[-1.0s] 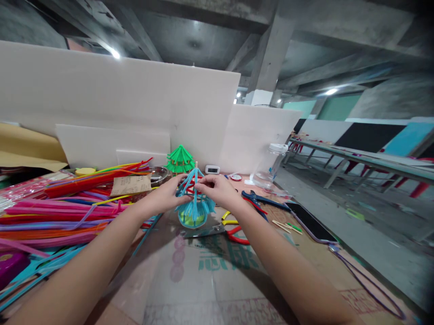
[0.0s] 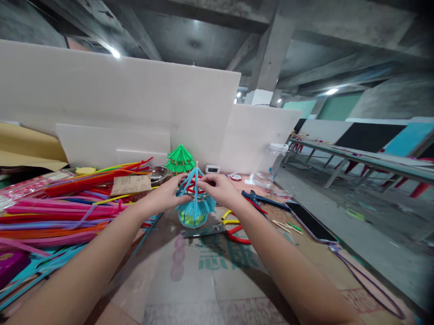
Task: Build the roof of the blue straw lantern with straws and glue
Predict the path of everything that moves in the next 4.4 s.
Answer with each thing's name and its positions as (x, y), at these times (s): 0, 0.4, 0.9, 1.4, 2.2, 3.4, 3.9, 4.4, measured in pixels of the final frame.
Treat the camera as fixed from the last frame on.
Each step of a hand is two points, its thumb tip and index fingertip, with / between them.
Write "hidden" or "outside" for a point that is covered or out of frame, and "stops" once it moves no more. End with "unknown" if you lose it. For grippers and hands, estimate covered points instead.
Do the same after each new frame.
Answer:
dark blue hot glue gun: hidden hidden hidden hidden hidden (224, 184) (242, 163) (235, 168)
left hand: (193, 197)/(193, 175) (193, 196)/(192, 175) (193, 196)/(193, 175) (194, 197)/(193, 176) (193, 197)/(193, 176) (195, 197)/(192, 175) (191, 194)/(188, 175) (185, 176)/(177, 176)
right hand: (197, 183)/(196, 188) (197, 183)/(196, 188) (196, 183)/(196, 189) (197, 181)/(197, 190) (198, 179)/(199, 187) (227, 192)/(225, 185) (234, 170)/(231, 171) (229, 176)/(227, 183)

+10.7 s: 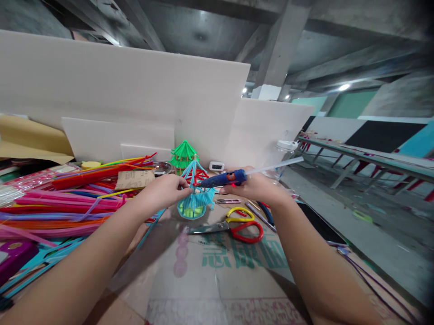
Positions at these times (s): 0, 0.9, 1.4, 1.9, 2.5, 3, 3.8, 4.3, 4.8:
dark blue hot glue gun: (225, 180) (237, 176) (232, 178) (233, 177) stops
left hand: (195, 189)/(186, 196) (195, 189)/(187, 196) (196, 190)/(186, 196) (194, 189)/(185, 197) (196, 191)/(190, 199) (194, 188)/(188, 194) (190, 175)/(191, 165) (191, 176)/(191, 165) (194, 185)/(196, 175)
right hand: (221, 190)/(226, 186) (236, 181)/(238, 183) (234, 182)/(235, 179) (243, 181)/(243, 178) (196, 197)/(205, 207) (194, 194)/(199, 201) (196, 193)/(198, 200) (202, 191)/(210, 200) (206, 182)/(199, 179)

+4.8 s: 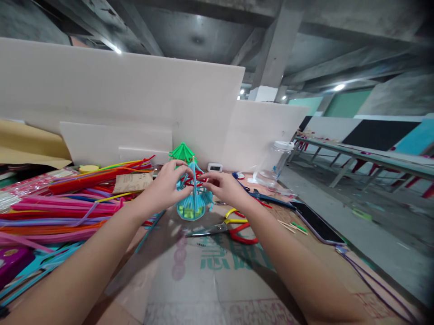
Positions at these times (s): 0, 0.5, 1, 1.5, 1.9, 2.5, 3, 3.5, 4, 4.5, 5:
left hand: (192, 187)/(193, 177) (193, 189)/(191, 181) (194, 189)/(191, 180) (192, 180)/(187, 177) (192, 187)/(188, 177) (189, 186)/(188, 179) (192, 186)/(190, 179) (163, 158)/(164, 167) (180, 158)/(178, 175) (184, 166)/(188, 164) (179, 161)/(184, 159)
right hand: (203, 184)/(197, 181) (201, 185)/(196, 187) (202, 185)/(195, 186) (200, 186)/(193, 187) (200, 186)/(194, 187) (200, 186)/(194, 187) (200, 186)/(194, 187) (201, 185)/(196, 186) (202, 177)/(198, 169) (224, 170)/(220, 179) (249, 149)/(242, 151)

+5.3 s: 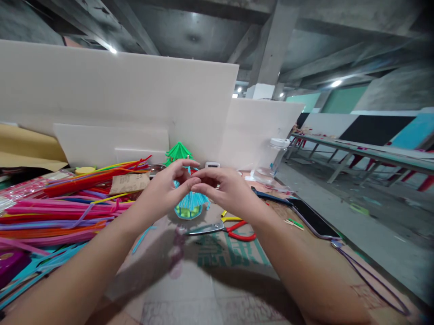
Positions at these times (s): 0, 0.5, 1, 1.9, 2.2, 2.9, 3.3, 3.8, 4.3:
left hand: (199, 179)/(198, 166) (199, 176)/(198, 168) (170, 157)/(170, 158) (161, 149)/(157, 167) (166, 153)/(164, 164) (162, 156)/(155, 171) (173, 170)/(165, 172) (179, 175)/(174, 179) (170, 172)/(172, 170)
right hand: (194, 185)/(189, 184) (200, 179)/(195, 185) (280, 129)/(268, 137) (260, 151)/(252, 146) (262, 150)/(264, 159) (209, 171)/(206, 167) (199, 183)/(195, 179) (203, 177)/(204, 180) (231, 156)/(230, 158)

